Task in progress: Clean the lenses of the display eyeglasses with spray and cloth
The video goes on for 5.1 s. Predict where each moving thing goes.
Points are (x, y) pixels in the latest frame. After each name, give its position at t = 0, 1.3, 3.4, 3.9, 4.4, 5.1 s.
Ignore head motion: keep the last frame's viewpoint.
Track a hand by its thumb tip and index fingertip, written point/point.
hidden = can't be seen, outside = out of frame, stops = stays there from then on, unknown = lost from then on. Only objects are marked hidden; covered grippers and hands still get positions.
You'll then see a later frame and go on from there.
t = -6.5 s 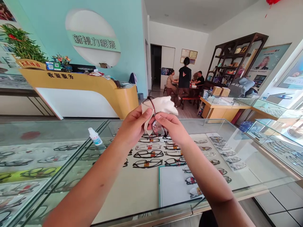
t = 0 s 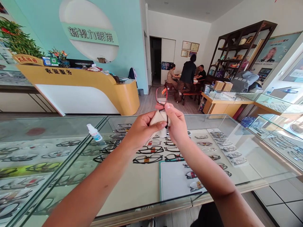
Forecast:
dark red eyeglasses with orange tag: (163, 106) (164, 107) (149, 119) (146, 123) (155, 109) (158, 113)
beige cleaning cloth: (159, 120) (158, 125) hidden (132, 142) (149, 131) (155, 134)
right hand: (166, 104)/(156, 110) (166, 102)/(156, 111) (160, 119)/(151, 117) (157, 122)/(150, 121) (158, 110)/(158, 112) (156, 113)/(159, 119)

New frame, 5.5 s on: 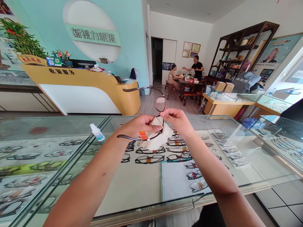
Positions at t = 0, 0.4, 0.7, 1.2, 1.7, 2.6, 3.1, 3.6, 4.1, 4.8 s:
dark red eyeglasses with orange tag: (160, 113) (163, 110) (162, 110) (162, 111) (163, 110) (158, 119) (158, 123) (160, 121) (160, 123) (162, 122)
beige cleaning cloth: (157, 134) (159, 130) (160, 130) (161, 128) (161, 126) (149, 116) (149, 123) (152, 120) stops
left hand: (165, 130)/(161, 128) (167, 124)/(164, 122) (169, 125)/(164, 123) (165, 116)/(161, 121) (168, 122)/(160, 124) (150, 103)/(150, 107) (160, 120)/(158, 113) (159, 111)/(156, 108) (162, 116)/(154, 106) (160, 114)/(155, 107)
right hand: (159, 114)/(160, 118) (162, 110)/(164, 115) (162, 110)/(164, 115) (161, 110)/(162, 115) (163, 109)/(162, 114) (156, 118)/(159, 124) (155, 124)/(158, 126) stops

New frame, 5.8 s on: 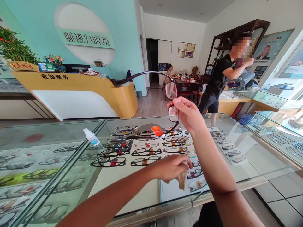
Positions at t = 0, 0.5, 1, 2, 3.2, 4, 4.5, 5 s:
dark red eyeglasses with orange tag: (172, 103) (178, 99) (171, 104) (148, 102) (144, 103) (148, 105) (152, 101) (149, 99)
beige cleaning cloth: (182, 177) (184, 184) (177, 180) stops
left hand: (186, 166)/(190, 169) (189, 166)/(191, 165) (163, 128)/(164, 124) (121, 98)/(123, 101) (117, 105)/(107, 99) (125, 104)/(115, 99) (135, 114)/(123, 97) (137, 111)/(119, 95)
right hand: (173, 99)/(173, 106) (178, 95)/(180, 103) (169, 100)/(173, 108) (172, 103)/(168, 99) (174, 107)/(175, 103) (177, 106)/(175, 104) (179, 105)/(178, 102) (165, 109)/(173, 94)

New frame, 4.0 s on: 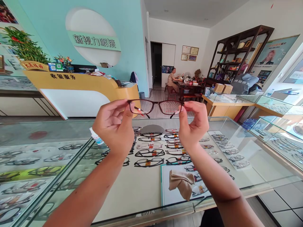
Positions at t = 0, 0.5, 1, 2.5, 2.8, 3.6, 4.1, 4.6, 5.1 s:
dark red eyeglasses with orange tag: (156, 107) (160, 103) (157, 101) (157, 103) (157, 103) (155, 100) (151, 101) stops
left hand: (134, 105)/(125, 100) (143, 115)/(133, 98) (145, 112)/(129, 96) (149, 115)/(133, 99) (149, 115)/(132, 98) (145, 111)/(128, 95) (146, 112)/(125, 95) (147, 112)/(125, 96) (147, 113)/(128, 98)
right hand: (184, 108)/(183, 107) (185, 108)/(185, 104) (172, 111)/(181, 97) (170, 110)/(176, 98) (170, 110)/(177, 99) (172, 111)/(176, 99) (171, 113)/(173, 98) (171, 113)/(173, 99) (172, 113)/(175, 96)

